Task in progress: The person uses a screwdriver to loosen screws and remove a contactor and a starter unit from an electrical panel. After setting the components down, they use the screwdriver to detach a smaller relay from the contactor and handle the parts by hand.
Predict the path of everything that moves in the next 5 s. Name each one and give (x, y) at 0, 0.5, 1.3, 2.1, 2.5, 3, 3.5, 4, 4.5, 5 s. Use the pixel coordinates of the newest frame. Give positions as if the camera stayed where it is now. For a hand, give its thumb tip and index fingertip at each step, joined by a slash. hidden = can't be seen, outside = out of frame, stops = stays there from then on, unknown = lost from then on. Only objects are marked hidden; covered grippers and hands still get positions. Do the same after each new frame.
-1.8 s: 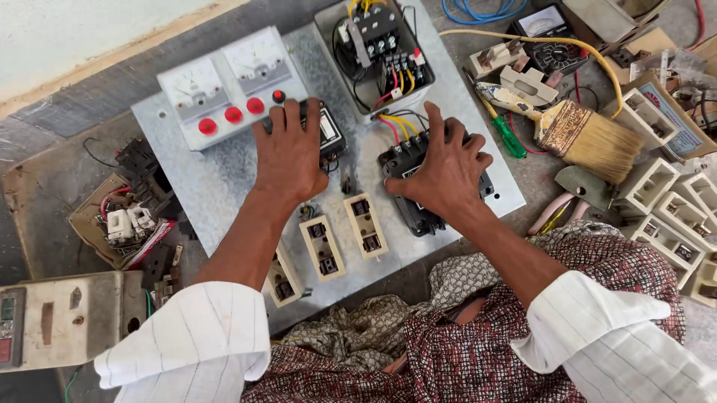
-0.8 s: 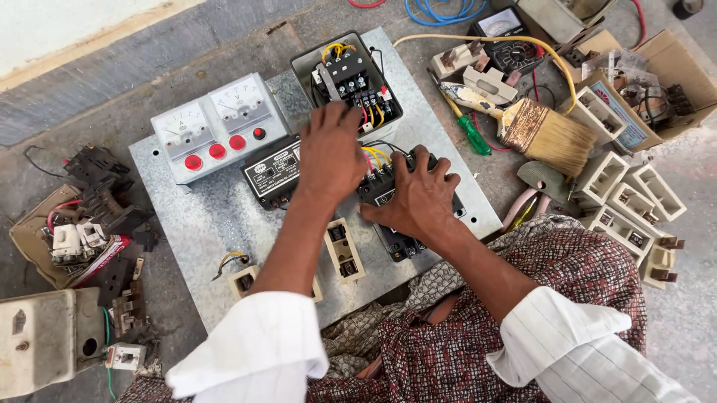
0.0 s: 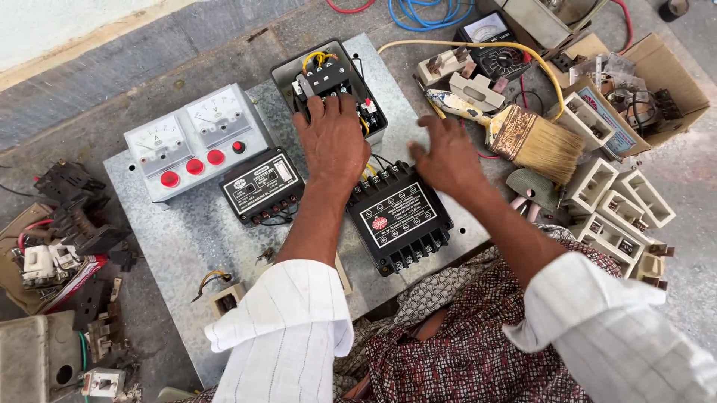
black relay with red button: (365, 110) (365, 110) (365, 110) (347, 103) stops
green-handled screwdriver: (436, 109) (442, 123) (401, 152) (376, 145) stops
left hand: (355, 141)/(348, 102) (360, 133)/(346, 106) (357, 131)/(333, 103) (345, 137)/(331, 99) (352, 136)/(335, 102) (358, 130)/(347, 129) (355, 129)/(351, 129) (354, 134)/(349, 127) (357, 134)/(352, 126) (356, 137)/(346, 124)
right hand: (410, 151)/(422, 122) (447, 142)/(455, 124) (406, 132)/(406, 114) (371, 124)/(363, 86) (365, 124)/(357, 95) (362, 120)/(358, 97) (360, 118)/(359, 94) (371, 125)/(359, 93) (366, 124)/(361, 92) (368, 119)/(361, 96)

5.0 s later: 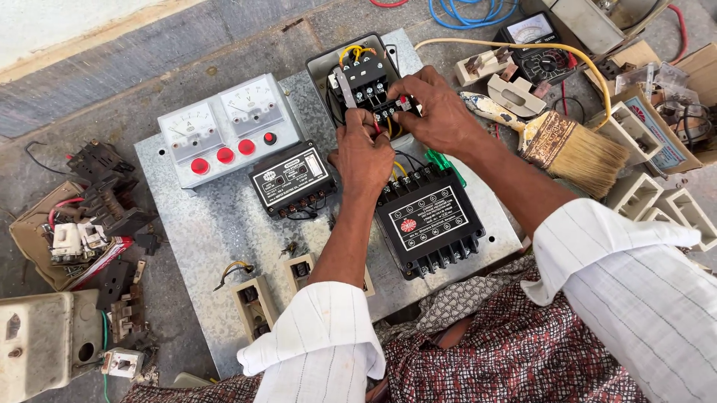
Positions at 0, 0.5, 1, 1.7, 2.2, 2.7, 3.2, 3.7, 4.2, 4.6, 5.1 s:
black relay with red button: (391, 110) (389, 109) (390, 100) (390, 98) (393, 92) (396, 91) (396, 92) (397, 92) (394, 93) (394, 88) (418, 44)
left hand: (383, 138)/(373, 124) (379, 140)/(368, 122) (386, 132)/(373, 117) (394, 141)/(379, 119) (402, 140)/(382, 119) (380, 146)/(374, 114) (350, 140)/(352, 124) (364, 140)/(364, 121) (371, 125)/(357, 125) (377, 118)/(369, 114) (384, 56)/(384, 56)
right hand: (398, 121)/(392, 96) (410, 117)/(392, 96) (405, 110)/(393, 88) (407, 109)/(398, 83) (408, 100)/(403, 75) (409, 102)/(406, 76) (407, 103)/(403, 77) (408, 103)/(401, 77) (408, 100)/(401, 75) (410, 95)/(402, 68) (437, 62)/(441, 18)

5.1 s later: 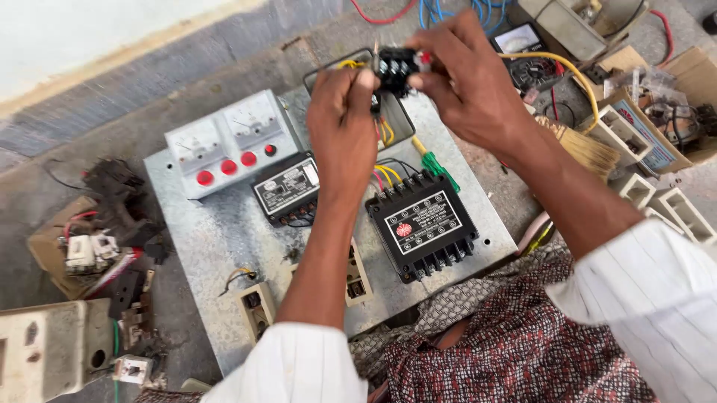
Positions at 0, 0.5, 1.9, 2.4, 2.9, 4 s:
black relay with red button: (397, 69) (350, 244) (365, 222) (359, 241) (384, 247) (529, 263)
green-handled screwdriver: (428, 159) (428, 159) (424, 147) (422, 198) (436, 236) (456, 270)
dark slotted relay cover plate: hidden hidden (364, 216) (358, 236) (384, 241) hidden
left hand: (367, 81)/(368, 81) (337, 259)/(327, 226) (364, 233)/(344, 210) (354, 242)/(336, 216) (370, 246)/(365, 219) (541, 242)/(508, 218)
right hand: (414, 84)/(413, 48) (381, 264)/(362, 241) (426, 156)/(440, 146) (434, 210)/(434, 196) (444, 235)/(455, 223) (531, 245)/(540, 238)

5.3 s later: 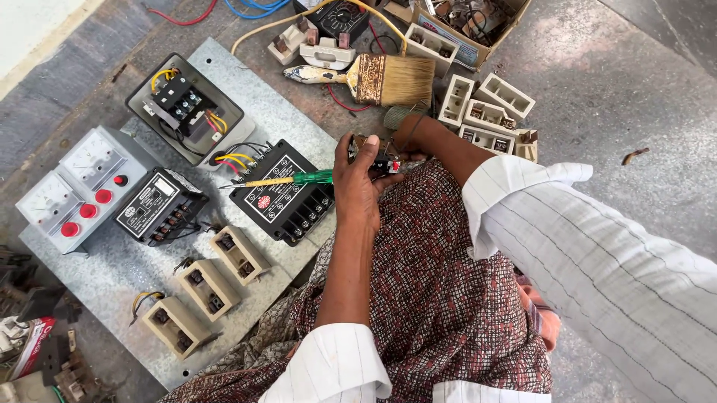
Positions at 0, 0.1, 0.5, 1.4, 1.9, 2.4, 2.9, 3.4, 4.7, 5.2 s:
black relay with red button: (379, 160) (377, 160) (361, 166) (224, 310) (236, 308) (246, 319) (251, 318) (248, 311) (254, 283) (251, 276)
small yellow tester screwdriver: hidden hidden (394, 153) (302, 283) (272, 277) (254, 290) (265, 283) (294, 249) (301, 280) (293, 278)
dark slotted relay cover plate: hidden hidden hidden (227, 302) (237, 300) (253, 286) (268, 273) (282, 260) (275, 241) (275, 241)
left hand: (374, 138)/(353, 133) (372, 139)/(351, 133) (347, 151)/(333, 136) (160, 330)/(214, 277) (185, 320)/(218, 274) (230, 309)/(233, 271) (234, 311)/(242, 276) (211, 312)/(245, 277) (227, 309)/(224, 286) (241, 293)/(237, 278)
right hand: (397, 151)/(409, 158) (397, 151)/(410, 158) (387, 138)/(395, 134) (288, 271)/(277, 265) (259, 303)/(257, 284) (246, 334)/(246, 296) (262, 320)/(263, 296) (275, 266)/(282, 255) (279, 288)/(277, 262) (269, 258)/(279, 270)

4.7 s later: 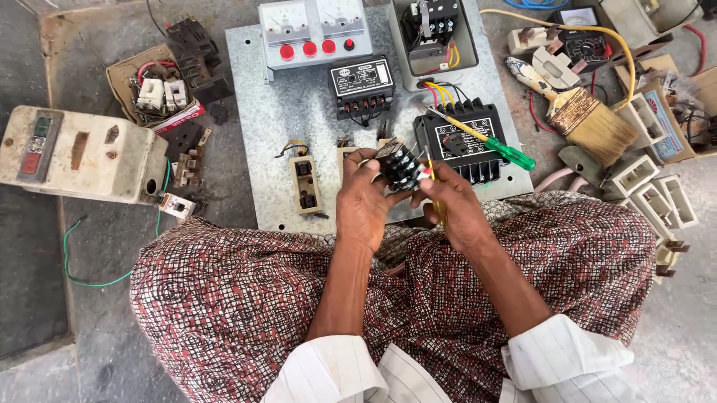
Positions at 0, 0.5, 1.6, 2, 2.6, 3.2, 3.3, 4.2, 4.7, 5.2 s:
black relay with red button: (400, 167) (398, 161) (384, 160) (379, 160) (394, 165) (406, 151) (404, 152) (393, 160) stops
small yellow tester screwdriver: (435, 190) (434, 183) (430, 158) (437, 159) (438, 157) (441, 152) (437, 152) (451, 149) (436, 136) (429, 142)
left hand: (377, 169)/(373, 154) (384, 169)/(380, 157) (362, 164)/(361, 147) (356, 164)/(356, 146) (370, 176)/(377, 141) (401, 181)/(377, 137) (408, 183)/(379, 135) (405, 185)/(376, 141) (409, 187)/(384, 141) (408, 186)/(384, 144)
right hand: (420, 183)/(415, 167) (434, 151)/(419, 172) (437, 171)/(429, 158) (449, 170)/(447, 162) (418, 180)/(422, 148) (421, 160)/(422, 146) (420, 160)/(421, 146) (436, 154)/(425, 146) (407, 149)/(412, 142) (397, 156)/(412, 147)

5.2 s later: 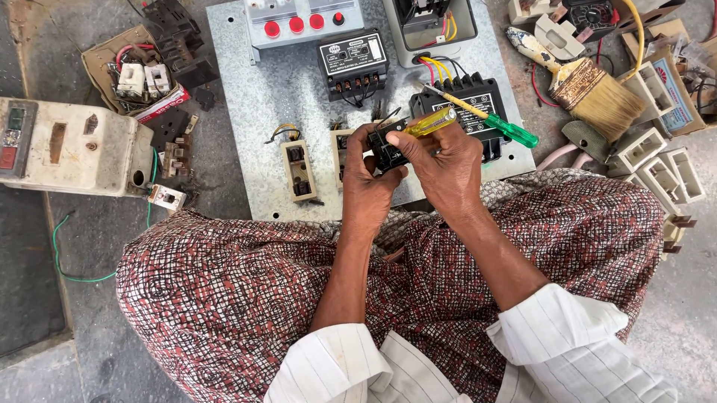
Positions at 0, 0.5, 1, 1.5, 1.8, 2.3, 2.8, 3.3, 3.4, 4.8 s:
small yellow tester screwdriver: (427, 124) (425, 130) (427, 137) (429, 141) (429, 142) (457, 130) (460, 141) (461, 147) (490, 139) (447, 157)
left hand: (405, 171)/(379, 126) (406, 168)/(382, 127) (406, 167)/(382, 126) (407, 166)/(384, 127) (406, 166)/(382, 126) (399, 169)/(373, 126) (381, 170)/(356, 125) (377, 175)/(356, 126) (373, 173)/(358, 125) (393, 168)/(378, 123)
right hand: (394, 140)/(409, 129) (392, 143)/(406, 136) (395, 142)/(408, 140) (397, 141)/(407, 143) (397, 142)/(407, 144) (424, 127)/(428, 122) (442, 136)/(440, 124) (445, 141)/(440, 128) (469, 131)/(462, 117) (420, 142)/(408, 146)

